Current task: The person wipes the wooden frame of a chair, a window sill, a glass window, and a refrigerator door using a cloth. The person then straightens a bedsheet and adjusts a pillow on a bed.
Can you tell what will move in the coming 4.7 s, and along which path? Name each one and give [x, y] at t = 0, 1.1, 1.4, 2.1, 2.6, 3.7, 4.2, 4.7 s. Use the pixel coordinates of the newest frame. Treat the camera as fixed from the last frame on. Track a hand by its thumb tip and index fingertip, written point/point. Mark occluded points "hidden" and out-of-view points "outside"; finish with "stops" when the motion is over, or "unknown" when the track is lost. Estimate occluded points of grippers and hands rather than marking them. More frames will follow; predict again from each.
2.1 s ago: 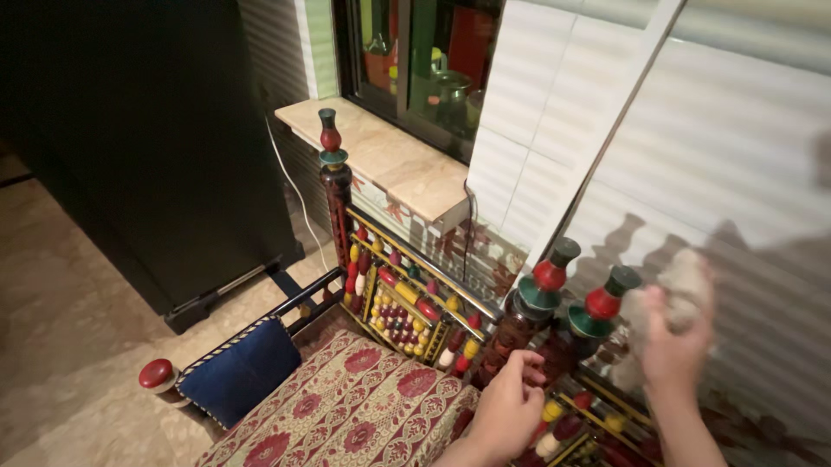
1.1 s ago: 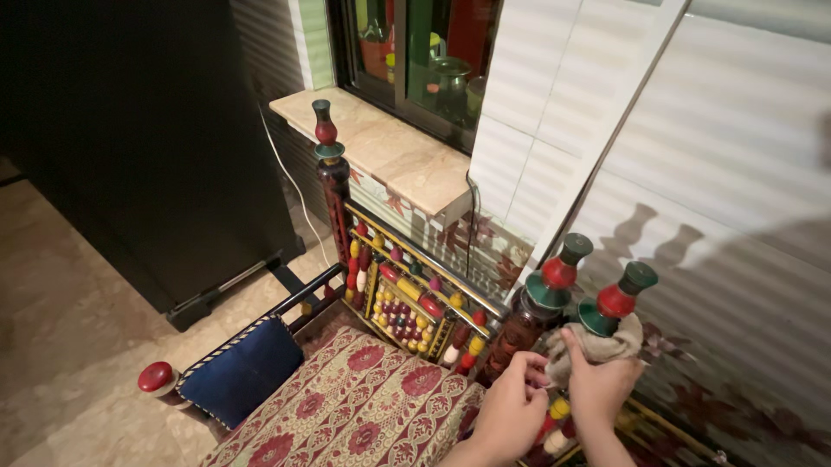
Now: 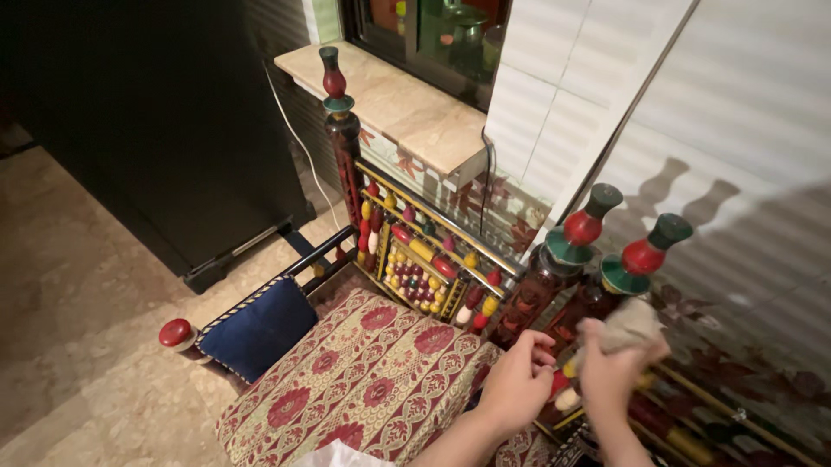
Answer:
beige cleaning cloth: [623, 330] outside outside outside outside outside outside outside
left hand: [546, 368]/[547, 344] outside outside outside outside outside outside outside
right hand: [588, 324]/[630, 321] outside outside outside outside outside outside outside

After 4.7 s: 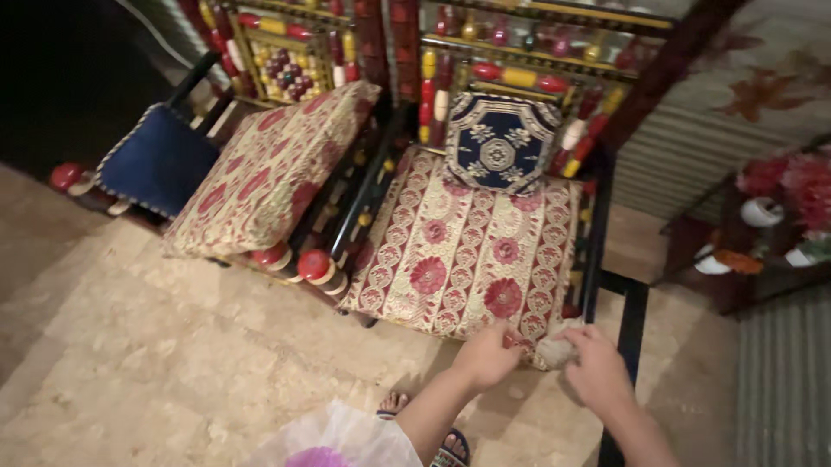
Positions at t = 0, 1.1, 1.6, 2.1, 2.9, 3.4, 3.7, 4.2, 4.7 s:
beige cleaning cloth: [558, 345] [368, 277] [420, 278] [387, 246] [432, 150] [452, 139] [445, 171] [321, 135] [219, 173]
left hand: [522, 350]/[516, 342] [353, 295]/[360, 287] [352, 295]/[353, 279] [386, 263]/[378, 247] [402, 218]/[394, 212] [402, 210]/[391, 206] [402, 203]/[391, 199] [316, 170]/[262, 137] [214, 170]/[170, 164]
right hand: [577, 361]/[561, 336] [371, 286]/[363, 271] [429, 285]/[419, 271] [387, 271]/[375, 260] [438, 140]/[429, 139] [458, 145]/[460, 135] [452, 143]/[449, 148] [354, 111]/[337, 116] [259, 163]/[247, 164]

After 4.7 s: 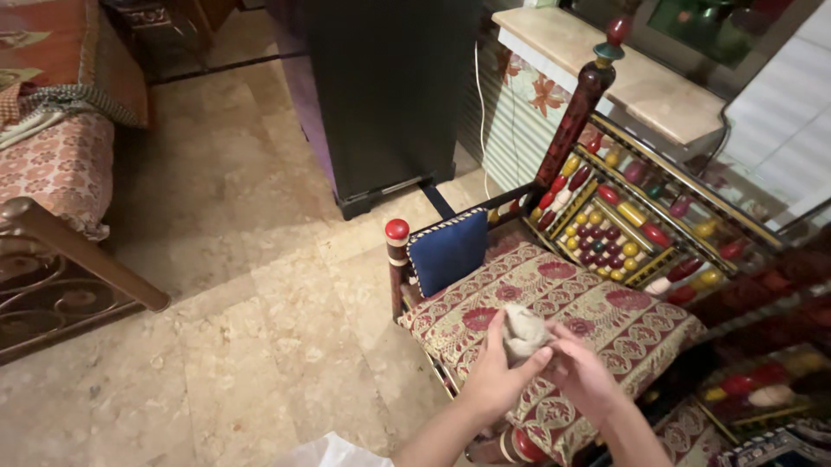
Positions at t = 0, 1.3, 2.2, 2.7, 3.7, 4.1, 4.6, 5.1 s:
beige cleaning cloth: [523, 333] [412, 252] [391, 228] [468, 265] [463, 312] [443, 313] [423, 305] [422, 314]
small navy patterned cushion: [449, 252] [449, 252] [450, 232] [505, 272] [468, 286] stops
red and cream floral seat cushion: [552, 331] [552, 331] [552, 331] [552, 331] [495, 282] [492, 300] [497, 305] [497, 305]
left hand: [548, 353]/[497, 306] [419, 243]/[408, 248] [395, 219]/[395, 224] [468, 268]/[473, 261] [467, 317]/[471, 291] [443, 318]/[452, 301] [429, 302]/[432, 288] [426, 311]/[437, 294]
right hand: [552, 341]/[534, 328] [468, 253]/[462, 256] [455, 251]/[458, 242] [527, 335]/[527, 322] [480, 375]/[524, 362] [464, 354]/[491, 349] [464, 369]/[438, 390] [476, 359]/[456, 348]

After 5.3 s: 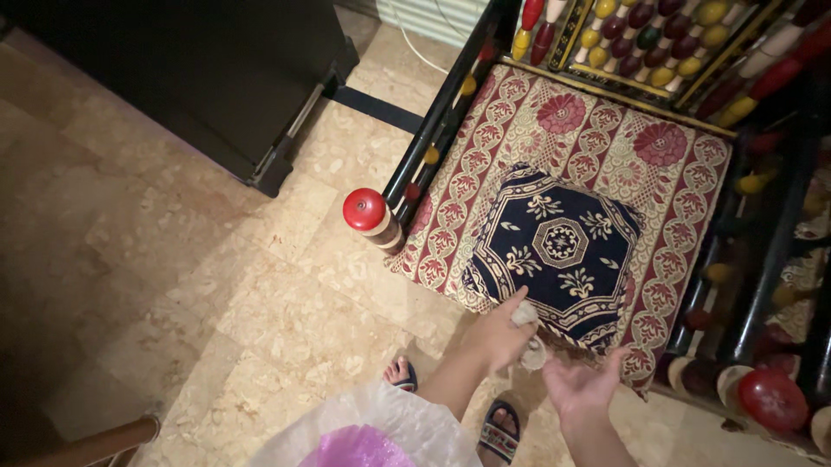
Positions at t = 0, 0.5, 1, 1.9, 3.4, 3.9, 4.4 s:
beige cleaning cloth: [527, 330] [499, 292] [525, 300] [552, 232] [599, 106] [608, 93] [688, 106]
small navy patterned cushion: [558, 249] [558, 249] [571, 265] [629, 194] [692, 50] [689, 33] [687, 6]
left hand: [533, 329]/[521, 288] [503, 291]/[482, 254] [527, 312]/[526, 259] [556, 212]/[537, 197] [607, 84]/[590, 61] [615, 79]/[589, 50] [700, 88]/[668, 100]
right hand: [626, 343]/[574, 334] [593, 302]/[600, 313] [584, 325]/[619, 298] [642, 249]/[661, 222] [693, 107]/[737, 94] [679, 114]/[746, 92] [705, 123]/[695, 118]

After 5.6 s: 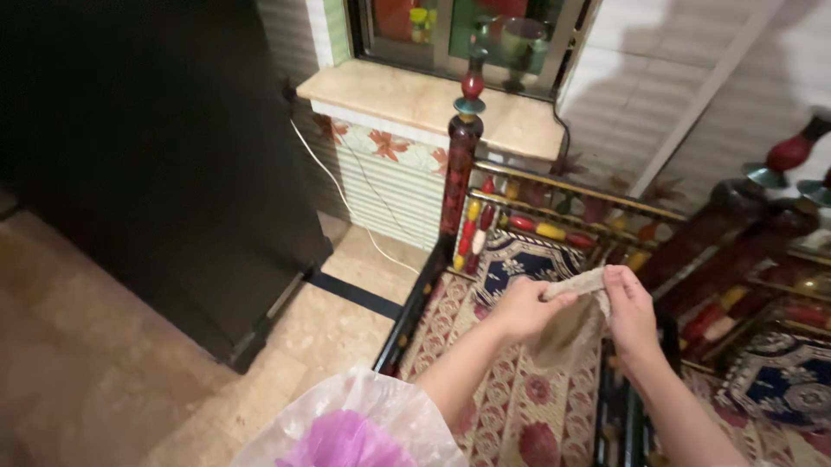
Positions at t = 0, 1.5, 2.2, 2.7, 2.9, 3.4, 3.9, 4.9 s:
beige cleaning cloth: [571, 311] [727, 163] [736, 172] [724, 172] [711, 191] [745, 154] [776, 156] [744, 185]
left hand: [576, 296]/[559, 299] [746, 191]/[730, 165] [761, 196]/[730, 179] [744, 192]/[729, 176] [715, 221]/[710, 200] [777, 183]/[751, 152] [765, 179]/[794, 154] [757, 176]/[753, 167]
right hand: [613, 269]/[596, 278] [748, 213]/outside [721, 236]/[811, 218] [734, 234]/[796, 227] [736, 232]/[798, 227] [735, 230]/[798, 223] [739, 232]/[798, 219] [744, 232]/[797, 208]

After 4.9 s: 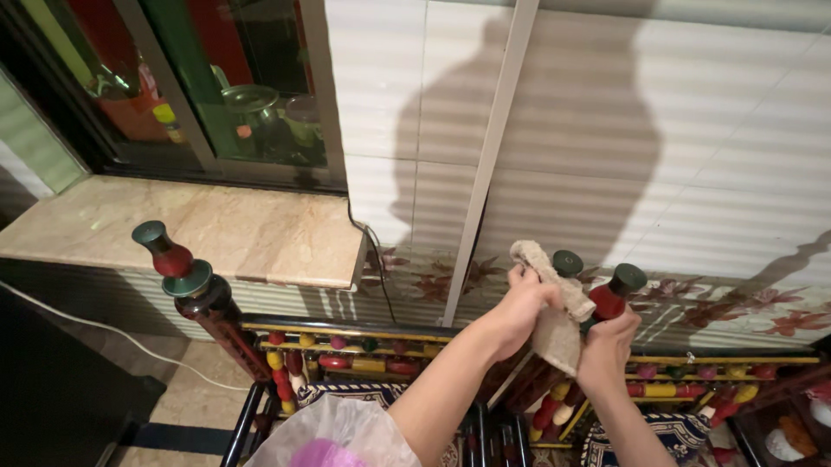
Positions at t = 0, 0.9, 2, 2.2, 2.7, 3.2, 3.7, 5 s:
beige cleaning cloth: [554, 301] [554, 295] [481, 317] [452, 311] [383, 350] [427, 356] [324, 350] [479, 422]
left hand: [562, 297]/[560, 270] [567, 305]/[555, 273] [478, 317]/[474, 308] [455, 342]/[456, 313] [361, 366]/[372, 316] [430, 401]/[428, 343] [302, 370]/[305, 326] [408, 453]/[408, 432]
right hand: [579, 331]/[620, 297] [579, 334]/[623, 304] [575, 326]/[628, 303] [561, 333]/[630, 316] [457, 402]/[460, 343] [453, 405]/[467, 352] [440, 414]/[475, 352] [484, 402]/[500, 386]

